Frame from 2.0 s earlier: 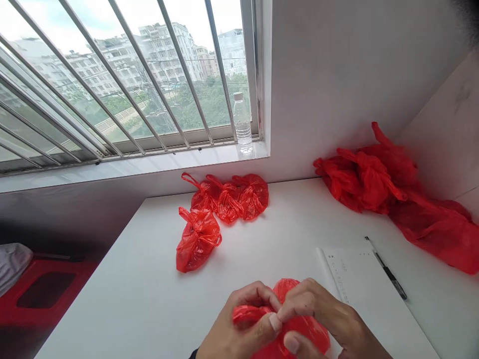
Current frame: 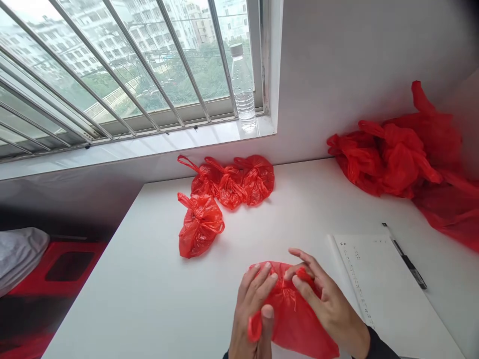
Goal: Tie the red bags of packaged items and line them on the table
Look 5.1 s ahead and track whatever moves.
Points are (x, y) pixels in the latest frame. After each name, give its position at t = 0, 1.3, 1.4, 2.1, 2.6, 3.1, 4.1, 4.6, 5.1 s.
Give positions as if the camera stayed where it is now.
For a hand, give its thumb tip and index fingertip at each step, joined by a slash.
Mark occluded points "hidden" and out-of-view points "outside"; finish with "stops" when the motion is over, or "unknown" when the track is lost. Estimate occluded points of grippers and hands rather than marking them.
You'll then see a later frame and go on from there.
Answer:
red plastic bag: (290, 307) (274, 300) (269, 293) (229, 229) stops
red plastic bag: hidden hidden hidden hidden hidden hidden (358, 152) (362, 148) (297, 245)
right hand: (299, 277)/(290, 258) (294, 287)/(286, 271) (289, 282)/(281, 268) (244, 243)/(242, 229) (256, 227)/(252, 213) (258, 218)/(253, 204) (326, 184)/(320, 176) (350, 156)/(355, 147) (311, 261)/(302, 235)

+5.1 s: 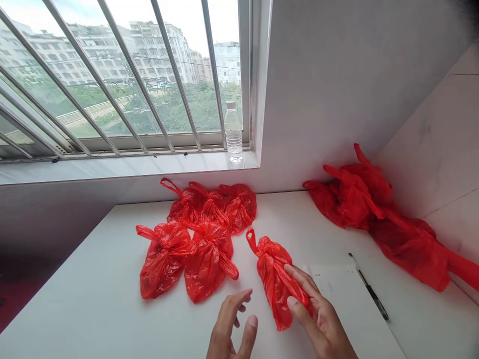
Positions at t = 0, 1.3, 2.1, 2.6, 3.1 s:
red plastic bag: (278, 279) (272, 330) (265, 336) (264, 338) (256, 341)
left hand: (259, 317)/(253, 290) (251, 331)/(255, 343) (236, 324)/(233, 323) (233, 342)/(239, 336) (238, 335)/(224, 338)
right hand: (291, 296)/(283, 267) (296, 313)/(296, 322) (299, 311)/(299, 315) (298, 355)/(280, 342) (277, 334)/(269, 341)

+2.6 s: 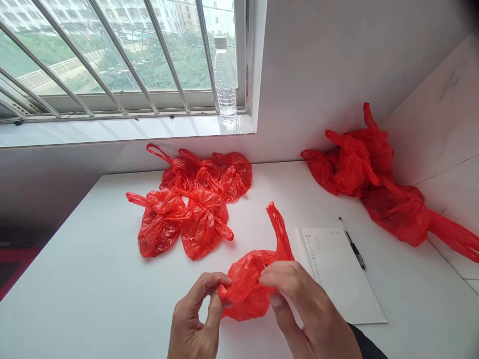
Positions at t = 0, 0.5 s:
left hand: (222, 289)/(228, 284) (227, 283)/(214, 286)
right hand: (281, 296)/(264, 286) (263, 282)/(256, 287)

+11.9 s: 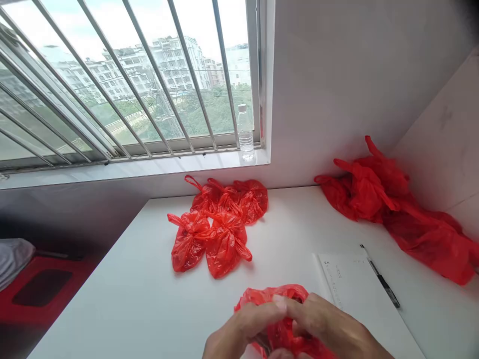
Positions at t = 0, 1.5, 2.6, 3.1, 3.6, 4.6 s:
red plastic bag: hidden (283, 322) (281, 319) (282, 318) (281, 310) (280, 316)

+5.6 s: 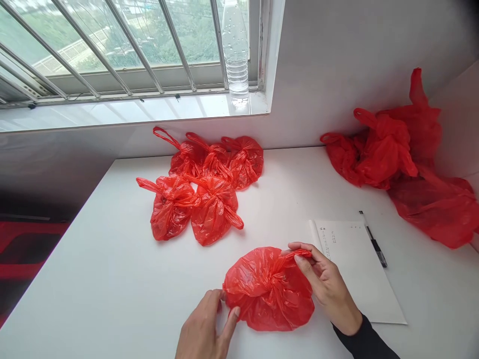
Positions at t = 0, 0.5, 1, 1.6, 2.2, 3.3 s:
red plastic bag: (269, 289) (268, 290) (268, 287) (266, 277) (267, 285) (250, 213)
left hand: (234, 309)/(230, 312) (220, 305)/(221, 295) (247, 331)/(243, 286) (257, 277)/(262, 256) (236, 273)/(238, 264) unknown
right hand: (297, 256)/(289, 243) (300, 253)/(291, 243) (292, 265)/(287, 259) (275, 276)/(266, 263) (286, 267)/(279, 252) (260, 206)/(257, 197)

